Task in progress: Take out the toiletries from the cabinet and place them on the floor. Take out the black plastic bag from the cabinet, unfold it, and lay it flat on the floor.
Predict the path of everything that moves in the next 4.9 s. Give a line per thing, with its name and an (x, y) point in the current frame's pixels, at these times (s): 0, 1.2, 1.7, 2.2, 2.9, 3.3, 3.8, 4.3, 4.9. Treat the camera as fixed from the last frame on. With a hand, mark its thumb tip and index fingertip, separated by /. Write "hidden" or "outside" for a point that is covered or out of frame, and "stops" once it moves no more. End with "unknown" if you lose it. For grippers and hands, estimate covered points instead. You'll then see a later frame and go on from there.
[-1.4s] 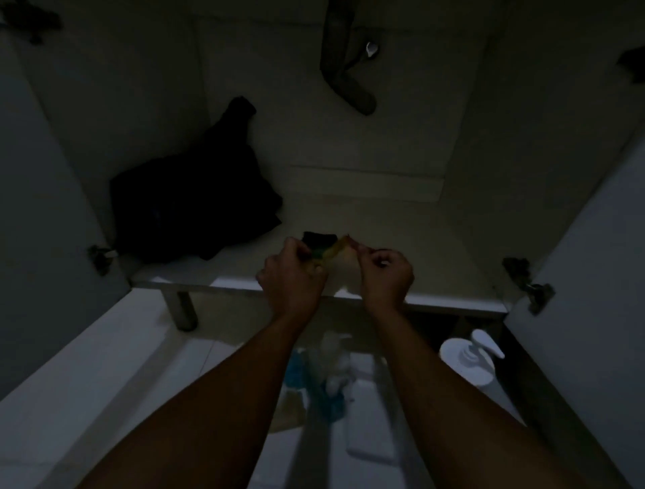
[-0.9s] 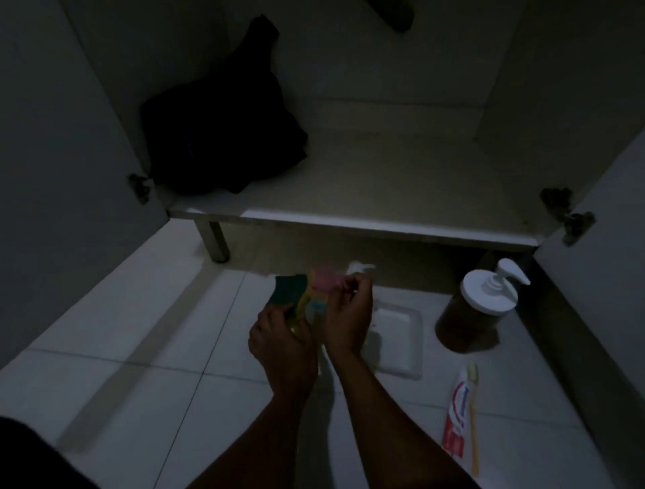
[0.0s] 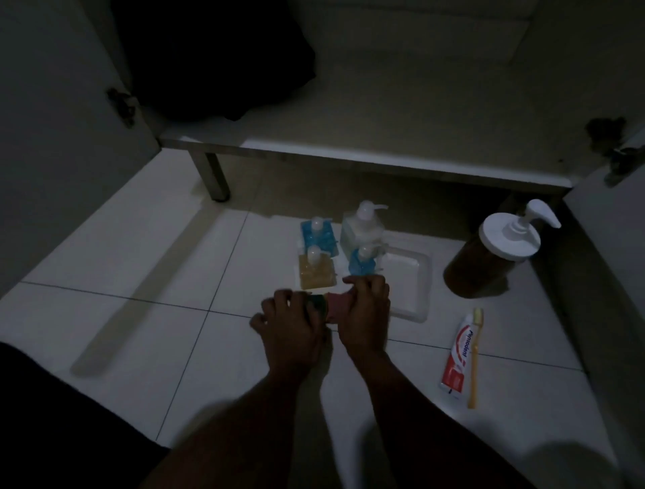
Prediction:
green and yellow sponge: (315, 305) hidden (306, 315) stops
black plastic bag: (212, 58) hidden (217, 75) (225, 100) (229, 206) (216, 261) (219, 268) (213, 292) (221, 284)

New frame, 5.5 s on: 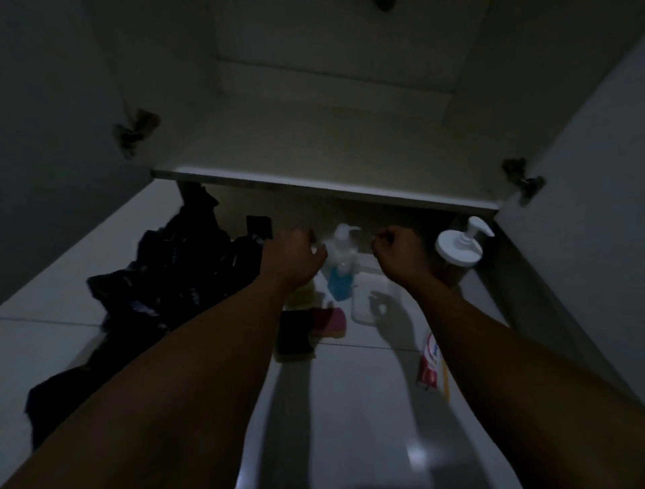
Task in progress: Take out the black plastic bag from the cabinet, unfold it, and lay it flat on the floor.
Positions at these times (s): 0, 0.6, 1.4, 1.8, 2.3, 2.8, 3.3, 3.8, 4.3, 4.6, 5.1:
red and white toothpaste tube: (429, 363) (429, 363) (442, 355) (426, 367) (413, 345) (409, 322) (400, 317) (400, 304) (405, 331) (411, 293) (397, 303)
yellow toothbrush: (445, 378) (445, 378) (461, 353) (446, 363) (447, 334) (452, 301) (442, 288) (431, 281) (431, 286) (440, 286) (417, 298)
clear plastic tray: (375, 297) (375, 297) (375, 297) (375, 297) (379, 291) (380, 274) (385, 278) (383, 270) (398, 315) (400, 317) (392, 318)
left hand: (326, 245)/(314, 241) (399, 301)/(390, 294) (436, 361)/(421, 354) (420, 358)/(410, 359) (406, 334)/(403, 332) (400, 320)/(391, 316) (393, 319)/(388, 314) (394, 309)/(388, 299) (400, 331)/(391, 326) (399, 295)/(395, 285) (392, 313)/(382, 303)
right hand: (376, 240)/(373, 236) (447, 317)/(449, 309) (444, 351)/(449, 354) (422, 337)/(424, 351) (416, 319)/(420, 326) (424, 294)/(424, 302) (427, 297)/(428, 302) (416, 294)/(419, 296) (420, 299)/(422, 299) (420, 284)/(418, 282) (401, 294)/(401, 291)

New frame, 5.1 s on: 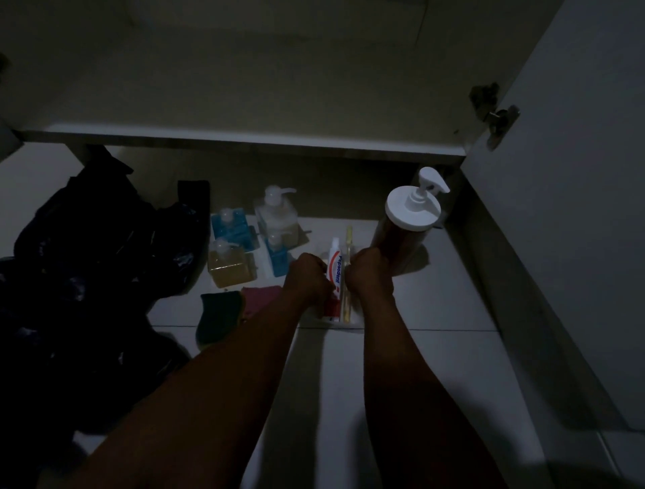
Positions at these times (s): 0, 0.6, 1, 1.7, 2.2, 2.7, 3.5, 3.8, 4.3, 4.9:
red and white toothpaste tube: (333, 279) (333, 275) (332, 279) (333, 295) (273, 207) hidden hidden hidden hidden hidden
yellow toothbrush: (348, 274) (346, 277) (343, 277) (346, 286) (307, 189) hidden hidden hidden hidden hidden
clear plastic tray: (337, 292) (339, 296) (339, 296) (345, 296) (298, 196) hidden hidden hidden hidden hidden
left hand: (336, 287)/(326, 276) (334, 282)/(324, 265) (333, 284)/(324, 265) (313, 288)/(309, 282) (202, 170)/(212, 165) unknown
right hand: (348, 264)/(349, 260) (347, 262)/(347, 260) (349, 263)/(350, 264) (368, 289)/(369, 295) (348, 168)/(372, 139) unknown

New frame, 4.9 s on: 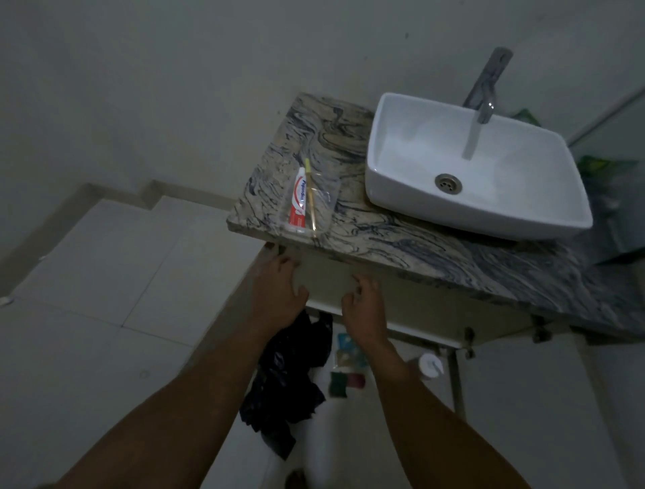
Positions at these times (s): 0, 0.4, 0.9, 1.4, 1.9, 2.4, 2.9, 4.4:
large amber pump bottle: (427, 366) (427, 366) (427, 366) (427, 366) (423, 369) (431, 369) (453, 326) (450, 279)
left hand: (305, 287)/(296, 269) (375, 366)/(364, 343) (430, 397)/(421, 377) (412, 387)/(409, 363) (416, 378)/(417, 357) (434, 376)/(426, 366) (452, 330)/(447, 316) (447, 273)/(458, 264)
right hand: (352, 292)/(352, 273) (420, 394)/(426, 376) (469, 401)/(482, 389) (426, 389)/(439, 379) (411, 379)/(427, 365) (425, 384)/(431, 372) (445, 338)/(452, 326) (458, 276)/(464, 270)

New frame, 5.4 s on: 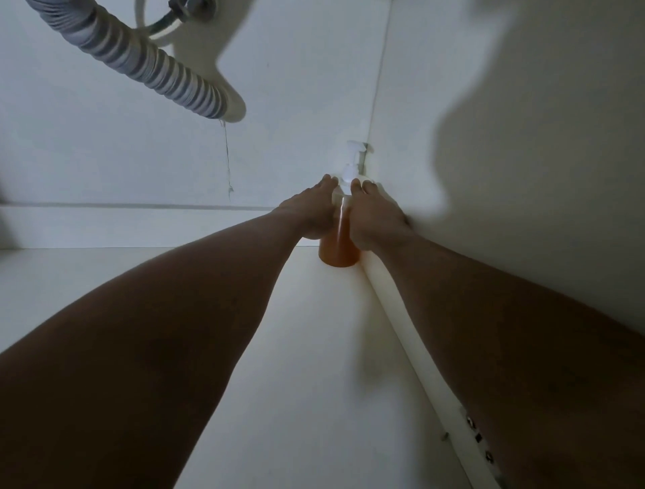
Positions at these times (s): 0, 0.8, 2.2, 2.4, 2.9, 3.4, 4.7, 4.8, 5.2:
white pump bottle: outside outside outside outside outside outside (361, 306) (366, 312) (359, 302)
square blue pump bottle: hidden hidden outside outside outside hidden (358, 410) (362, 412) (361, 397)
left hand: (335, 219)/(336, 187) (254, 299)/(263, 253) outside outside outside outside (345, 415)/(358, 317) (360, 421)/(346, 316) (354, 383)/(334, 338)
right hand: (351, 219)/(359, 176) (340, 292)/(330, 259) outside outside outside outside (326, 286)/(391, 263) (327, 280)/(395, 246) (379, 260)/(376, 244)

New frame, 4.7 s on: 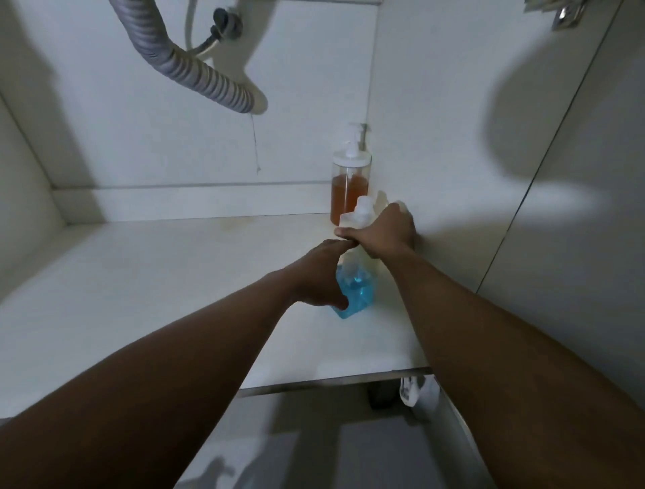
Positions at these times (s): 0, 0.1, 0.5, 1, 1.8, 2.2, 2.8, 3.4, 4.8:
white pump bottle: (358, 237) (361, 239) (357, 234) (354, 212) (354, 208) (356, 207) stops
square blue pump bottle: (354, 290) (356, 290) (356, 285) (359, 248) (364, 237) (355, 245) stops
small blue pump bottle: outside outside outside outside outside outside outside outside (369, 276)
square yellow pump bottle: outside outside outside outside outside outside outside outside (342, 264)
left hand: (348, 304)/(356, 246) (357, 305)/(347, 245) (354, 286)/(341, 262) (357, 246)/(348, 229) (353, 238)/(337, 210) (262, 234)/(251, 219) outside outside (358, 265)/(344, 229)
right hand: (333, 224)/(381, 210) (333, 218)/(382, 197) (369, 205)/(368, 195) (361, 181)/(369, 176) (359, 181)/(364, 168) (315, 204)/(309, 193) (159, 441)/(158, 432) outside (355, 268)/(370, 244)

